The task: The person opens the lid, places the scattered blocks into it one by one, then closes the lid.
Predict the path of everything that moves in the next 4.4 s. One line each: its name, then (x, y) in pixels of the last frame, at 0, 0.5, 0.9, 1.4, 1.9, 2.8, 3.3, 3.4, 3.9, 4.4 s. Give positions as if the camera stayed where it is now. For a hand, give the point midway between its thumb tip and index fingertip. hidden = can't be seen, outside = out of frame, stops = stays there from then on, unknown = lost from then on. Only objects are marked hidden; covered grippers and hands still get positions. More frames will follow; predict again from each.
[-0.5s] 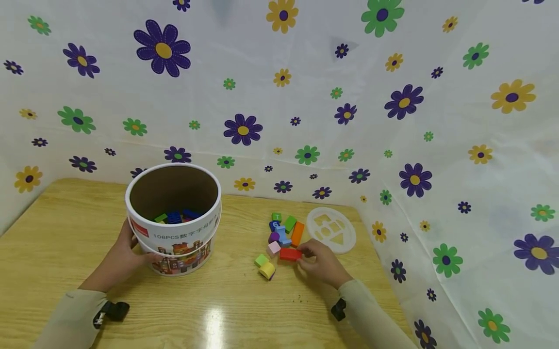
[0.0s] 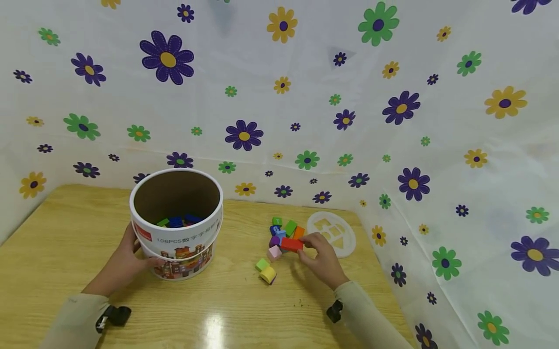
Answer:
red rectangular block: (292, 244) (289, 236) (283, 226) (270, 212) (249, 194) (184, 194) (177, 195) (176, 195) (178, 198) (190, 200)
right hand: (299, 244) (295, 237) (289, 227) (278, 214) (259, 194) (198, 190) (192, 192) stops

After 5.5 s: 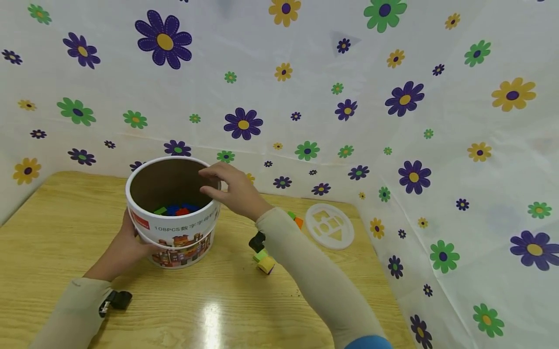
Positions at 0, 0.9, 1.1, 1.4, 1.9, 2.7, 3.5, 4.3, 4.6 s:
yellow rounded block: (266, 264) (266, 264) (266, 264) (267, 263) (267, 258) (274, 247) (281, 224) (257, 186) (235, 179)
right hand: (206, 182) (271, 248) (271, 260) (270, 262) (271, 262) (278, 248) (286, 225) (262, 190) (241, 182)

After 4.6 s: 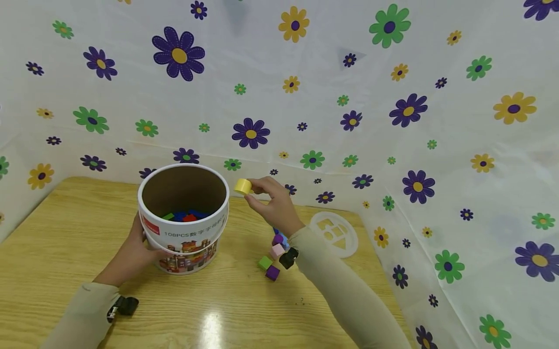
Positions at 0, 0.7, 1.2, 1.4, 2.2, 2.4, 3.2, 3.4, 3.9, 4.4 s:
yellow rounded block: (243, 186) (210, 181) (186, 188) (186, 189) hidden hidden hidden hidden hidden hidden
right hand: (249, 189) (218, 184) (196, 189) (195, 191) (196, 191) (196, 191) (265, 220) (276, 241) (281, 247) (282, 251)

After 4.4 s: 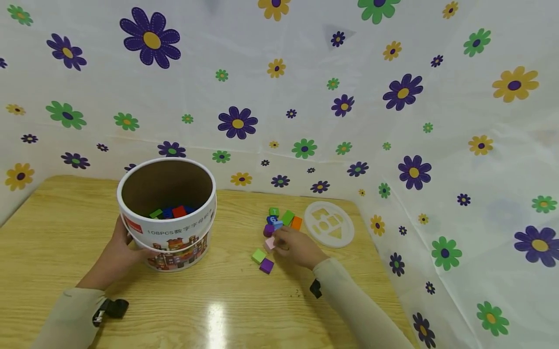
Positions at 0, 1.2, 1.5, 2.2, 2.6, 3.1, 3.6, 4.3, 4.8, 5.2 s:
pink cube block: (270, 243) (269, 246) (269, 247) (269, 248) (270, 247) (273, 226) (255, 188) (190, 183) (176, 194) (176, 194)
right hand: (276, 245) (269, 246) (269, 246) (270, 249) (271, 248) (275, 225) (259, 187) (200, 182) (186, 192) (184, 194)

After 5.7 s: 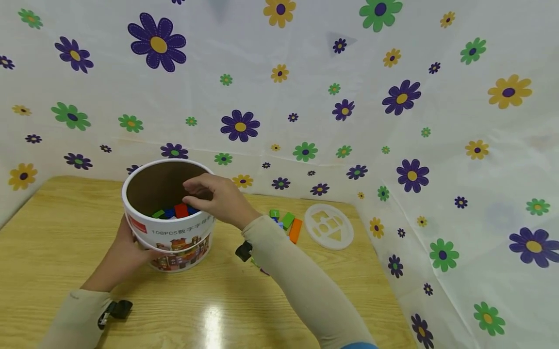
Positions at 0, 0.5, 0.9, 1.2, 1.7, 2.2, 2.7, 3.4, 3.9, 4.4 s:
right hand: (190, 194) (206, 196) (282, 208) (302, 222) (296, 229) (296, 230) (293, 232) (296, 241) stops

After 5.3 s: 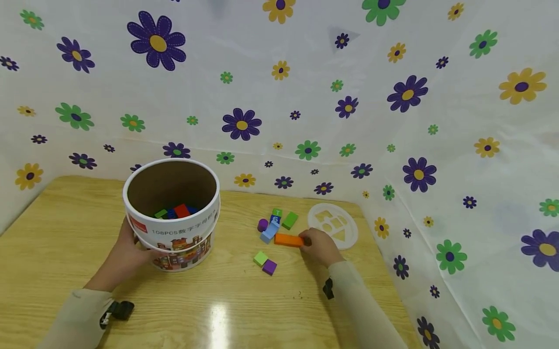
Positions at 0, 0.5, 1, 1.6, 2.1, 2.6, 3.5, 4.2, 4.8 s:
long orange block: (289, 240) (290, 241) (290, 240) (289, 240) (296, 224) (279, 197) (209, 189) (190, 194) (169, 217)
right hand: (299, 241) (300, 240) (301, 241) (299, 242) (306, 227) (291, 203) (229, 187) (201, 190) (201, 196)

